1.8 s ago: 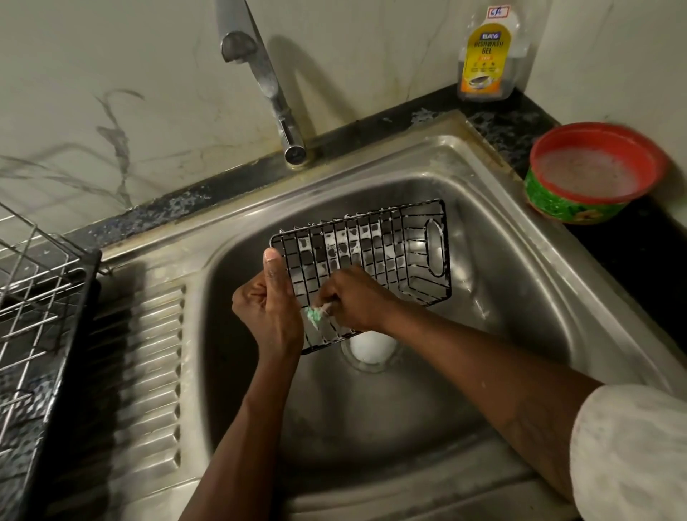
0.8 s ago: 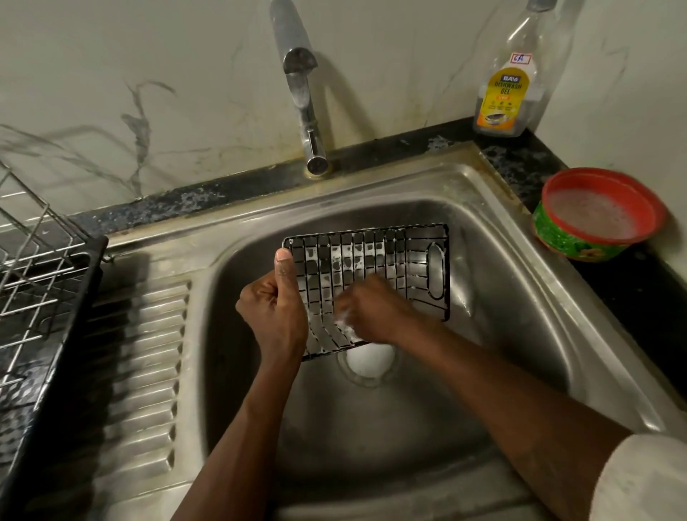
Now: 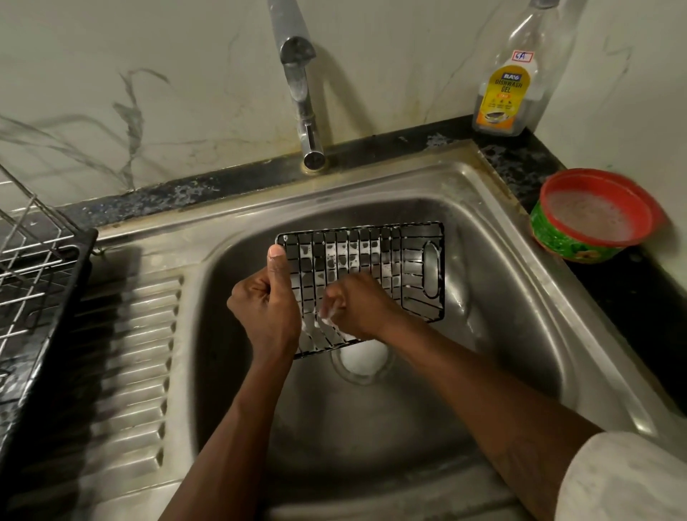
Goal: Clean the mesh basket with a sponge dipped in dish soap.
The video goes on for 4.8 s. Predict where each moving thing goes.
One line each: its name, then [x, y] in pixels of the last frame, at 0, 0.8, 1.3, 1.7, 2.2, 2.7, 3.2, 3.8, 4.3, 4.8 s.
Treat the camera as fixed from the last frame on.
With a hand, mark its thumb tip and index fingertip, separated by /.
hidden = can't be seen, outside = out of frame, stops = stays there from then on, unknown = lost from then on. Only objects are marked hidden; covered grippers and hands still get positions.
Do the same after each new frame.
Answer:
black wire mesh basket: [363, 284] [369, 282] [369, 284] [370, 283] [368, 282] [363, 289] [343, 289] [338, 290] [382, 296] [393, 294]
small soapy green sponge: [331, 315] [321, 321] [314, 326] [344, 337] [360, 335] [414, 292] [406, 235] [426, 299] [354, 262] [307, 269]
left hand: [280, 248]/[283, 304] [282, 247]/[286, 303] [283, 248]/[285, 305] [282, 250]/[284, 307] [279, 247]/[280, 304] [273, 245]/[280, 301] [246, 249]/[265, 298] [243, 257]/[265, 297] [303, 294]/[313, 302] [306, 315]/[315, 300]
right hand: [342, 320]/[332, 319] [317, 327]/[307, 332] [322, 324]/[305, 326] [357, 335]/[342, 327] [376, 337]/[364, 331] [424, 294]/[408, 291] [416, 246]/[404, 236] [438, 301]/[430, 295] [360, 268]/[351, 258] [316, 275]/[303, 266]

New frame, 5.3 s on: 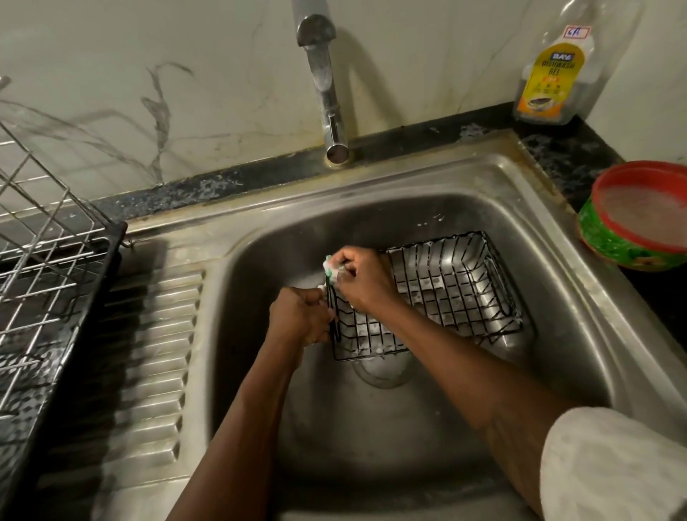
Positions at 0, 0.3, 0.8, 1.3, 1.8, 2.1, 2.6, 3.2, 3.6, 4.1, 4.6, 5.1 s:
small soapy green sponge: [332, 270] [327, 281] [335, 278] [331, 304] [344, 349] [345, 358] [350, 322] [340, 292] [341, 299] [335, 298] [332, 292] [340, 317]
left hand: [330, 318]/[339, 312] [328, 319]/[331, 313] [317, 302]/[336, 302] [318, 302]/[332, 299] [330, 315]/[331, 306] [332, 317]/[322, 300] [325, 308]/[323, 307] [330, 314]/[326, 312] [328, 310]/[327, 312] [329, 313]/[326, 316] [331, 312]/[327, 315] [327, 310]/[323, 309]
right hand: [340, 280]/[331, 273] [337, 289]/[330, 287] [333, 283]/[331, 280] [335, 306]/[332, 296] [353, 349]/[347, 342] [354, 364]/[348, 352] [349, 314]/[356, 305] [337, 295]/[338, 289] [338, 298]/[343, 294] [338, 301]/[338, 295] [335, 296]/[336, 290] [349, 322]/[345, 314]

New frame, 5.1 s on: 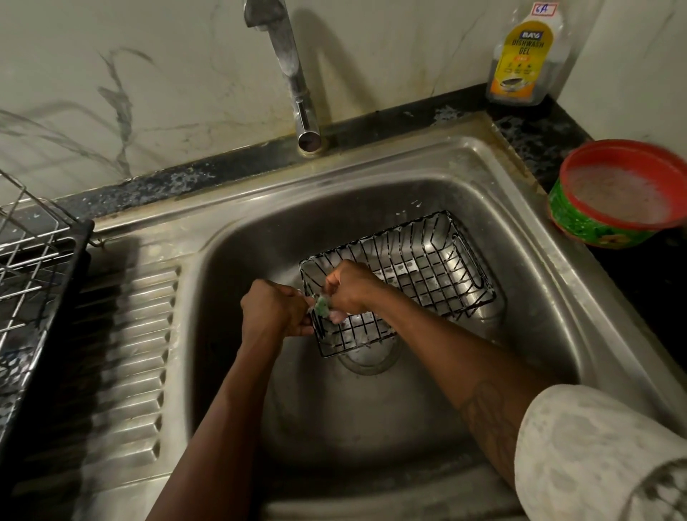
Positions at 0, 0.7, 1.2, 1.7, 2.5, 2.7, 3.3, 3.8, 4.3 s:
black wire mesh basket: [395, 284] [395, 284] [395, 286] [398, 287] [392, 278] [391, 276] [386, 290] [380, 302] [382, 284]
small soapy green sponge: [322, 307] [324, 327] [327, 340] [339, 348] [324, 348] [329, 356] [368, 297] [359, 219] [380, 210]
left hand: [310, 301]/[305, 301] [306, 304]/[302, 303] [313, 306]/[314, 301] [316, 311]/[316, 304] [323, 314]/[317, 305] [318, 312]/[313, 303] [330, 365]/[335, 347] [310, 288]/[297, 304] [320, 226]/[316, 262]
right hand: [332, 312]/[327, 304] [339, 332]/[330, 324] [338, 336]/[335, 331] [350, 346]/[347, 342] [331, 339]/[327, 337] [338, 345]/[336, 341] [383, 296]/[380, 288] [372, 217]/[355, 206] [397, 208]/[380, 193]

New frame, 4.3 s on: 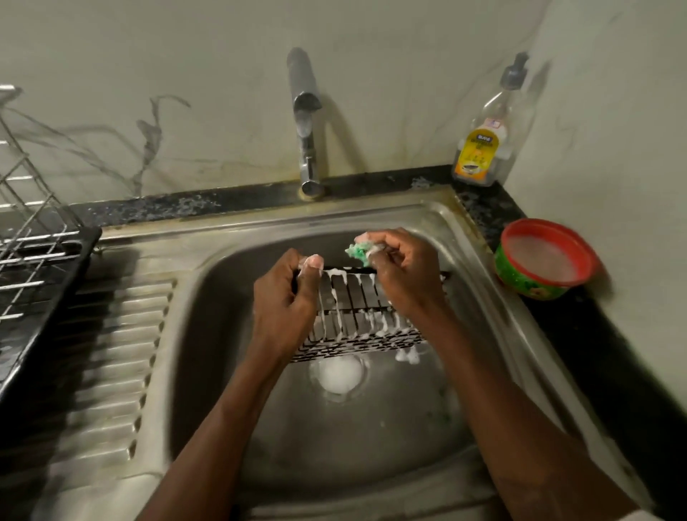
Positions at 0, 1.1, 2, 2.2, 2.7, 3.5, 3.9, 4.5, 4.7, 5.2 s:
black wire mesh basket: [360, 312] [388, 297] [319, 299] [321, 305] [323, 294] [321, 300] [309, 311] [315, 304] stops
small soapy green sponge: [362, 251] [524, 240] [364, 246] [297, 258] [388, 247] [380, 245] [287, 266] [307, 287] [308, 270] [327, 252]
left hand: [314, 258]/[306, 288] [392, 225]/[384, 251] [268, 249]/[274, 286] [269, 251]/[281, 281] [264, 250]/[270, 289] [263, 250]/[269, 291] [255, 249]/[271, 281] [255, 247]/[265, 287] stops
right hand: [376, 251]/[363, 238] [516, 234]/[532, 223] [379, 251]/[362, 233] [314, 256]/[293, 239] [403, 252]/[392, 237] [387, 249]/[381, 229] [292, 270]/[278, 255] [321, 287]/[301, 283] [323, 263]/[302, 259] [344, 251]/[323, 243]

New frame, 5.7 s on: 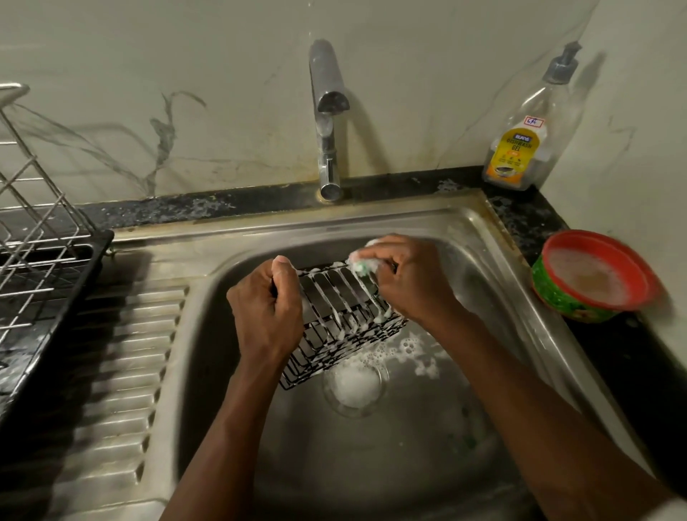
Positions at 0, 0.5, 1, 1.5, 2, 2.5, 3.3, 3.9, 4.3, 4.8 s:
black wire mesh basket: [340, 319] [341, 318] [342, 316] [343, 314] [352, 313] [350, 314] [352, 315] [334, 292] [329, 291] [316, 314]
small soapy green sponge: [364, 262] [372, 257] [386, 261] [398, 257] [408, 253] [410, 252] [385, 243] [358, 205] [325, 215] [278, 243]
left hand: [276, 257]/[285, 300] [285, 257]/[284, 304] [284, 258]/[282, 304] [284, 257]/[282, 303] [287, 258]/[285, 303] [289, 259]/[282, 306] [318, 273]/[296, 316] [270, 237]/[294, 286] [295, 237]/[313, 282] [244, 232]/[274, 282]
right hand: [379, 263]/[359, 253] [386, 256]/[370, 246] [408, 269]/[390, 256] [411, 260]/[397, 248] [420, 251]/[408, 240] [418, 254]/[414, 242] [403, 246]/[395, 228] [368, 208]/[365, 188] [341, 219]/[331, 195] [285, 254]/[267, 230]

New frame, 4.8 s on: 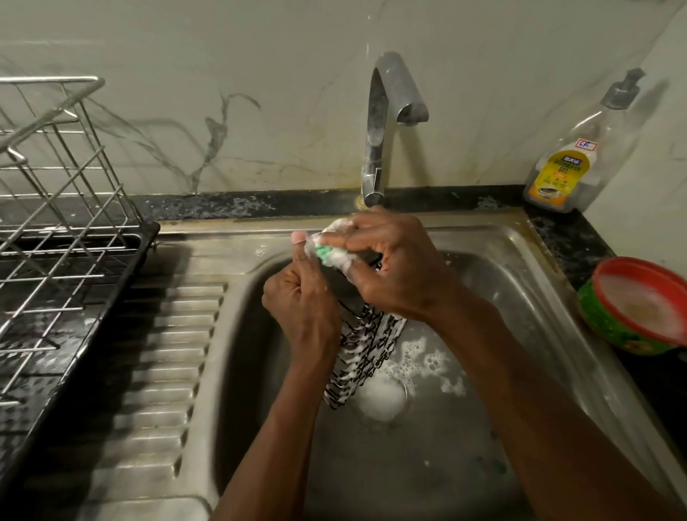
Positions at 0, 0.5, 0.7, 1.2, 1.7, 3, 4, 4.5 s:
black wire mesh basket: [363, 322] [363, 307] [361, 306] [386, 304] [380, 309] [368, 305] [387, 304] [404, 305]
small soapy green sponge: [331, 248] [393, 248] [388, 250] [423, 244] [402, 230] [401, 259] [439, 228] [427, 227]
left hand: [298, 235]/[323, 287] [304, 237]/[316, 290] [302, 240]/[316, 288] [335, 245]/[342, 300] [333, 248]/[329, 304] [308, 245]/[317, 294] [333, 248]/[341, 288] [338, 246]/[357, 275]
right hand: [337, 259]/[321, 234] [416, 248]/[388, 227] [396, 253]/[377, 231] [434, 246]/[422, 224] [417, 231]/[400, 215] [415, 258]/[392, 244] [457, 234]/[440, 208] [448, 233]/[435, 207]

